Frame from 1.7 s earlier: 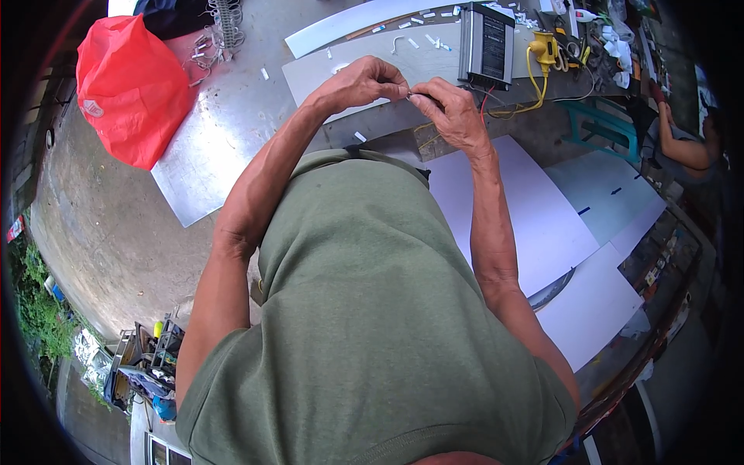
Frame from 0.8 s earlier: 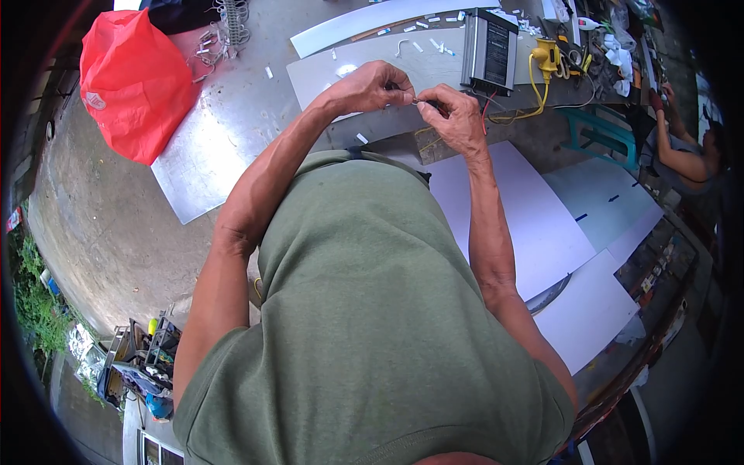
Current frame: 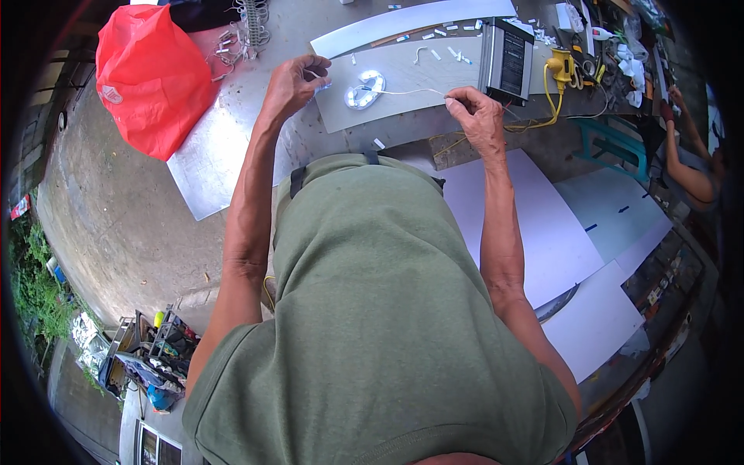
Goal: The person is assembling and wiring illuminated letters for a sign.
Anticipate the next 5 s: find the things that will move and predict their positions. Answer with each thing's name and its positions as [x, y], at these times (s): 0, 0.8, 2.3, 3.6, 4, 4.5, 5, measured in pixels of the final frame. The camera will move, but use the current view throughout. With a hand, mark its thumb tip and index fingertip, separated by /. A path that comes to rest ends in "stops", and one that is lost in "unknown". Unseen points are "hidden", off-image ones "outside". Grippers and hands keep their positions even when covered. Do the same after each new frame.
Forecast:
C-shaped LED letter plate with wire: [364, 90] [365, 89] [460, 15] [439, 56] [447, 54] [450, 27] [466, 2]
black connector on red and black power lead: [462, 102] [456, 98] [420, 73] stops
left hand: [327, 79]/[326, 64] [354, 94]/[352, 82] [450, 9]/[458, 5] [441, 49]/[439, 44] [449, 46]/[447, 42] [452, 12]/[451, 16] outside
right hand: [450, 102]/[449, 97] [445, 94]/[444, 92] [498, 1]/outside outside outside outside [466, 22]/[471, 2]

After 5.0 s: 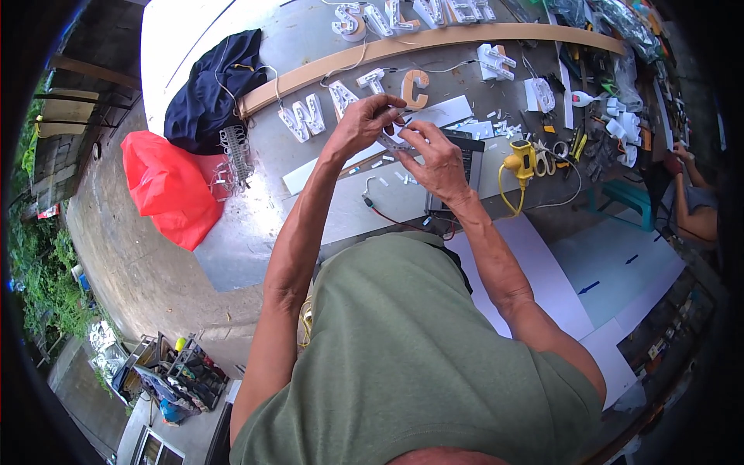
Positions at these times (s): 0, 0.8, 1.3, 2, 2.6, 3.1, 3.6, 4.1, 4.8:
C-shaped LED letter plate with wire: [396, 137] [414, 86] [409, 72] [415, 75] [415, 75] [415, 75] [415, 75] [415, 75] hidden
H-shaped LED letter plate with wire: [496, 60] [496, 60] [496, 60] [493, 60] [496, 57] [510, 94] [331, 191] [330, 176] [297, 187]
H-shaped letter shell with tan face: [495, 65] [495, 65] [495, 65] [492, 64] [494, 60] [501, 102] [328, 190] stops
left hand: [396, 111]/[403, 108] [352, 142]/[349, 134] [340, 169]/[338, 161] [359, 176]/[357, 166] [364, 182]/[363, 171] [372, 207]/[357, 171] [328, 225]/[325, 215] [319, 214]/[325, 212] [333, 239]/[325, 235]
right hand: [400, 156]/[402, 135] [402, 101]/[422, 94] [412, 91]/[421, 71] [489, 74]/[510, 48] [493, 65]/[505, 45] [511, 113]/[523, 74] [346, 198]/[324, 177] [344, 233]/[346, 223] [356, 250]/[359, 244]

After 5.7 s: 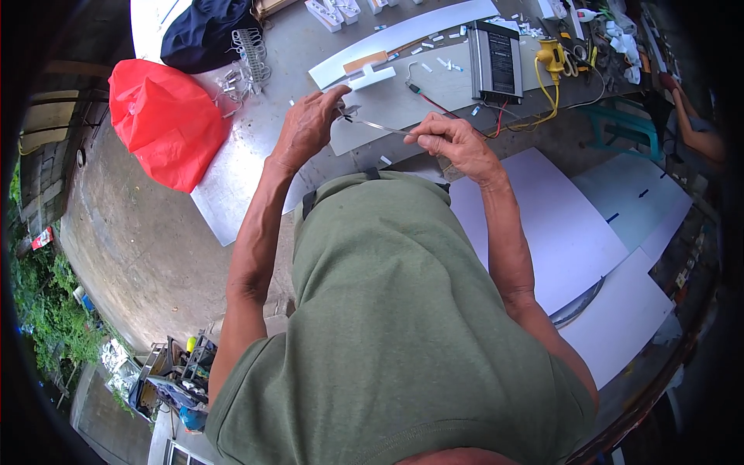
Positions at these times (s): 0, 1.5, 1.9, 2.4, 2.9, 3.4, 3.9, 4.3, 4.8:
left hand: [335, 112]/[343, 97] [399, 141]/[402, 131] [401, 145]/[408, 134] [407, 149]/[412, 141] [402, 131]/[401, 130] [408, 127]/[406, 125] stops
right hand: [417, 144]/[407, 143] [419, 138]/[421, 130] [414, 144]/[417, 141] [422, 132]/[425, 150] [410, 142]/[416, 133] [420, 133]/[413, 145] [411, 136]/[417, 131] stops

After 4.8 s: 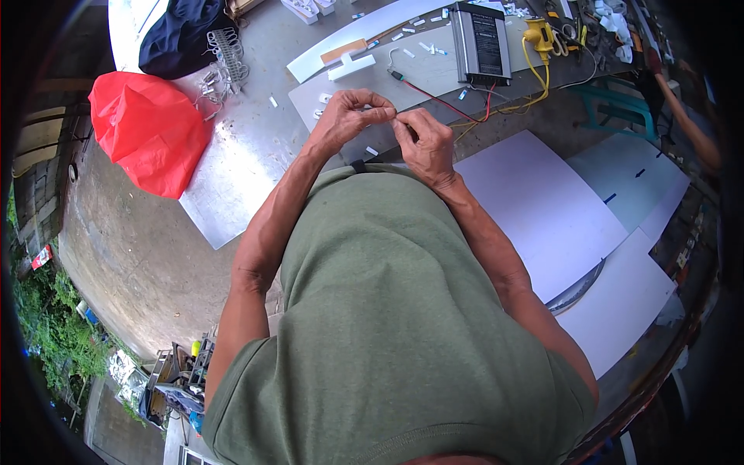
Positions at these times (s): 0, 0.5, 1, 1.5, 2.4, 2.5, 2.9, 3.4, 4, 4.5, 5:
black connector on red and black power lead: [396, 76] [396, 76] [396, 76] [396, 76] [408, 98] [407, 100] [405, 101] [405, 102] [402, 103] [402, 113] [411, 115]
left hand: [390, 113]/[390, 114] [386, 115]/[386, 114] [381, 113]/[377, 113] [380, 114]/[380, 117] [376, 98]/[374, 98] [377, 99]/[375, 99] [378, 101]/[377, 102] [379, 103]/[377, 105] [381, 104]/[379, 105] [383, 107]/[383, 109] [392, 116]/[391, 112]
right hand: [394, 124]/[401, 121] [403, 121]/[401, 129] [405, 94]/[409, 76] [393, 114]/[395, 106] [418, 103]/[414, 92] [416, 106]/[413, 95] [415, 107]/[412, 96] [415, 108]/[412, 97] [413, 109]/[410, 99] [398, 123]/[395, 104] [400, 117]/[400, 110]

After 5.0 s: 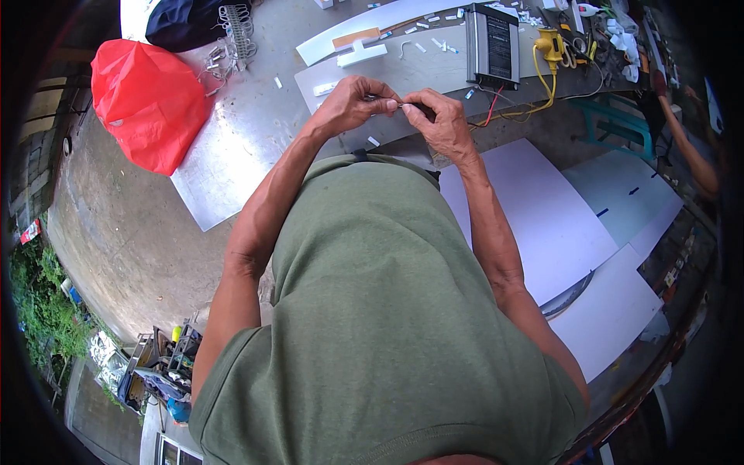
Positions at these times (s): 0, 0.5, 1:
H-shaped LED letter plate with wire: [325, 91] [340, 95] [346, 92]
black connector on red and black power lead: [418, 108] [427, 109] [433, 99]
left hand: [398, 107]/[397, 103] [330, 64]/[330, 52] [333, 119]/[320, 80]
right hand: [406, 109]/[407, 102] [414, 107]/[417, 105] [421, 97]/[423, 97]

